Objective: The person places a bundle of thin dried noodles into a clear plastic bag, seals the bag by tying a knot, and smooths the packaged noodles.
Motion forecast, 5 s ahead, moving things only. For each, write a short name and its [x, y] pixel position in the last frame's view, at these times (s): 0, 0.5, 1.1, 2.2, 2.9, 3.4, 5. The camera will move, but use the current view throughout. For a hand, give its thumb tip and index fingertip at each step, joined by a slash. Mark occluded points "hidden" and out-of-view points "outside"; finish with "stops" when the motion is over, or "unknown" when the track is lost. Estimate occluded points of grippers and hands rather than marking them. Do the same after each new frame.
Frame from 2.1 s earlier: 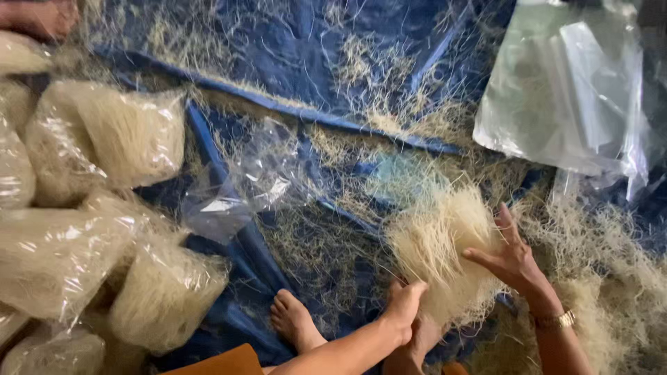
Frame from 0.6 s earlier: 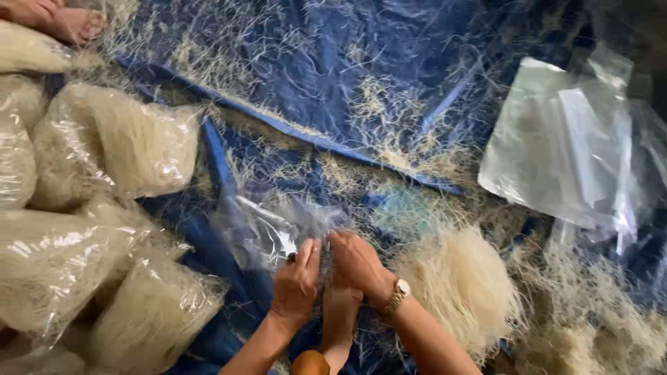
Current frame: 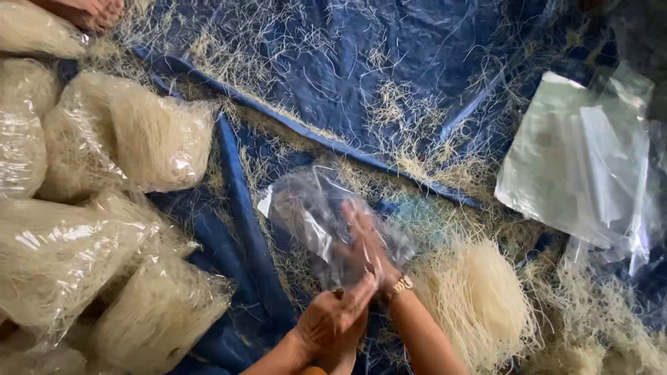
bundle of thin dried noodles: [474, 303] [474, 303] [474, 303] [474, 303] [474, 303] [474, 303] [405, 336]
clear plastic bag: [328, 224] [310, 218] [313, 212] [307, 219] [316, 218] stops
left hand: [356, 309]/[376, 292] [321, 311]/[338, 283] [312, 290]/[332, 270] [286, 240]/[276, 248] [294, 263]/[290, 256] [321, 218]/[311, 193] [360, 335]/[354, 306]
right hand: [337, 247]/[346, 205] [347, 289]/[331, 277] [354, 282]/[356, 272] [332, 285]/[329, 242] [334, 283]/[344, 244] [370, 290]/[363, 252] [432, 332]/[441, 308]

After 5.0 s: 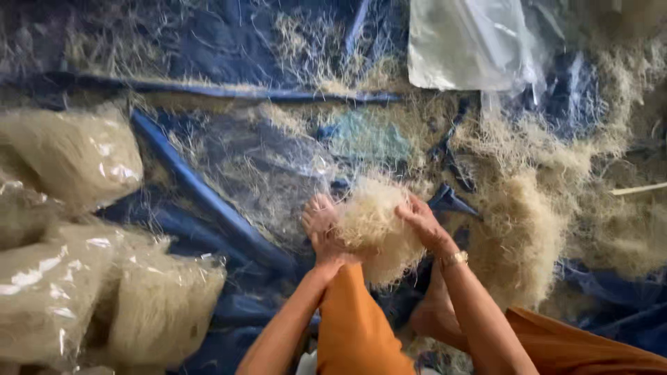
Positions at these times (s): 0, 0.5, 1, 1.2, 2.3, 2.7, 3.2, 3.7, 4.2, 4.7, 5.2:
bundle of thin dried noodles: [379, 227] [373, 217] [349, 229] [347, 223] [348, 229] [337, 226] [349, 224] [352, 220] [354, 222] [343, 212] [346, 211]
clear plastic bag: [269, 172] [269, 172] [269, 172] [269, 172] [259, 165] [264, 150] [272, 157] stops
left hand: [344, 245]/[330, 225] [372, 246]/[333, 208] [337, 270]/[334, 249] [304, 265]/[310, 259] [302, 210]/[303, 194] [336, 186]/[327, 183] [350, 180]/[316, 172] [346, 174]/[315, 160] [344, 182]/[330, 177] [268, 201]/[266, 198] [305, 207]/[295, 206]
right hand: [396, 211]/[398, 192] [380, 196]/[385, 169] [356, 261]/[365, 193] [355, 265]/[368, 195] [351, 274]/[359, 209] [333, 267]/[319, 213] [332, 226]/[316, 182] [325, 210]/[313, 184] [327, 210]/[318, 185] [331, 214]/[321, 169] [340, 211]/[336, 173]

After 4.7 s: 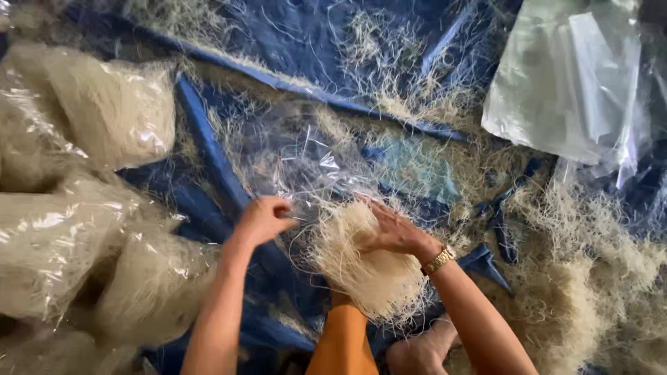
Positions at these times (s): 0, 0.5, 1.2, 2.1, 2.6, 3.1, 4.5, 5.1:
bundle of thin dried noodles: [367, 258] [371, 255] [371, 247] [372, 249] [367, 250] [371, 248] [371, 249] [367, 232]
clear plastic bag: [302, 167] [302, 163] [294, 183] [297, 175] [290, 175] [297, 169] [320, 189] [308, 189]
left hand: [291, 218]/[289, 213] [326, 228]/[316, 222] [328, 248]/[333, 237] [328, 239]/[330, 235] [324, 233]/[325, 231] [323, 220]/[323, 209] [355, 287]/[338, 265] [356, 275]/[345, 276]
right hand: [354, 257]/[356, 199] [363, 253]/[370, 205] [368, 235]/[369, 201] [363, 223]/[389, 191] [346, 254]/[361, 202] [344, 255]/[355, 208] [343, 263]/[375, 194] [365, 263]/[390, 220]

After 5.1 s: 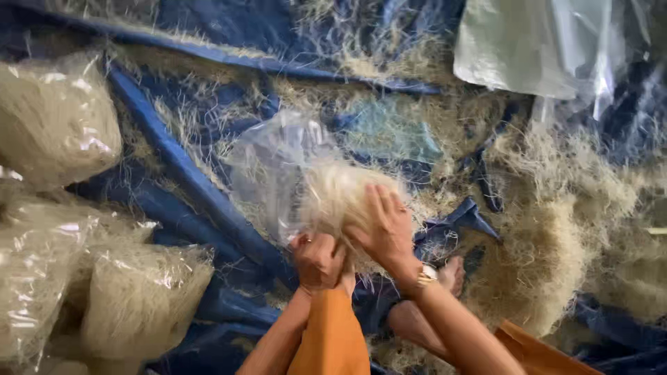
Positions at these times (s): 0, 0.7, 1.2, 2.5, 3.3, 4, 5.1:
bundle of thin dried noodles: [349, 208] [356, 209] [362, 221] [355, 219] [391, 178] [326, 206] [330, 192]
clear plastic bag: [281, 172] [289, 176] [274, 165] [270, 178] [300, 114] [254, 155] [259, 157]
left hand: [345, 252]/[334, 256] [361, 256]/[356, 256] [350, 187]/[347, 196] [367, 258]/[334, 213] [398, 251]/[353, 189] [264, 232]/[235, 204] [314, 195]/[306, 192]
right hand: [352, 240]/[371, 192] [356, 237]/[373, 187] [355, 236]/[369, 189] [399, 229]/[395, 214] [411, 227]/[444, 178] [359, 284]/[349, 262] [306, 246]/[335, 184]

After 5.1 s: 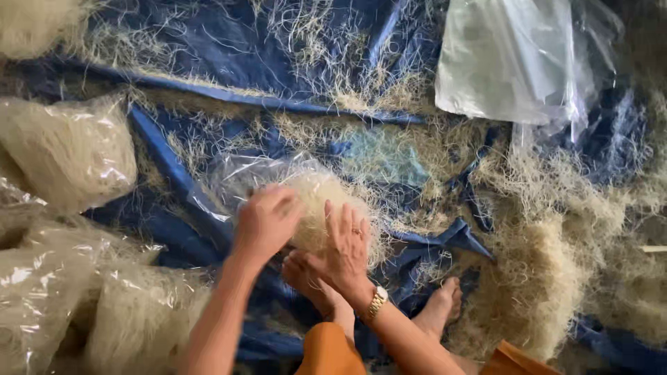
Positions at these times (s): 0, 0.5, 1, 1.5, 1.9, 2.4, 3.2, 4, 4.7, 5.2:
bundle of thin dried noodles: [325, 214] [331, 213] [324, 207] [321, 210] [317, 210] [320, 214] [315, 214] [339, 202] [324, 201] [317, 199]
clear plastic bag: [261, 182] [260, 188] [268, 179] [267, 182] [262, 189] [266, 179] [273, 168] [268, 160] [266, 157] [276, 155]
left hand: [311, 216]/[303, 213] [323, 187]/[320, 188] [309, 237]/[314, 229] [315, 253]/[317, 251] [334, 245]/[333, 240] [333, 241]/[327, 229] [333, 267]/[318, 275] [289, 257]/[294, 256] [311, 220]/[315, 219] [332, 259]/[330, 260]
right hand: [304, 266]/[330, 206] [310, 264]/[328, 218] [322, 245]/[337, 212] [309, 250]/[336, 207] [328, 253]/[325, 232] [343, 228]/[356, 199] [349, 221]/[349, 210] [328, 279]/[335, 283] [329, 263]/[330, 221] [329, 243]/[338, 202]

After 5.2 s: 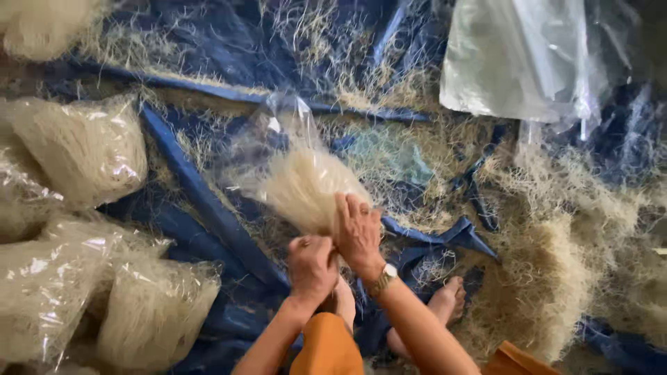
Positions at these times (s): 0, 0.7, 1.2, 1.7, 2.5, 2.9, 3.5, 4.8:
bundle of thin dried noodles: [315, 194] [416, 276] [388, 290] [378, 297] [414, 233] [438, 218] [428, 216] [421, 213]
clear plastic bag: [273, 151] [366, 236] [356, 273] [348, 282] [394, 219] [400, 208] [413, 197] [379, 204]
left hand: [331, 253]/[328, 253] [370, 239]/[365, 240] [336, 278]/[337, 280] [336, 305]/[336, 300] [376, 250]/[379, 248] [384, 239]/[386, 238] [373, 240]/[374, 232] [372, 255]/[373, 262]
right hand: [328, 238]/[335, 197] [490, 348]/[494, 279] [399, 300]/[404, 267] [380, 335]/[369, 296] [415, 264]/[415, 179] [424, 293]/[385, 241] [389, 248]/[378, 236] [448, 230]/[429, 200]

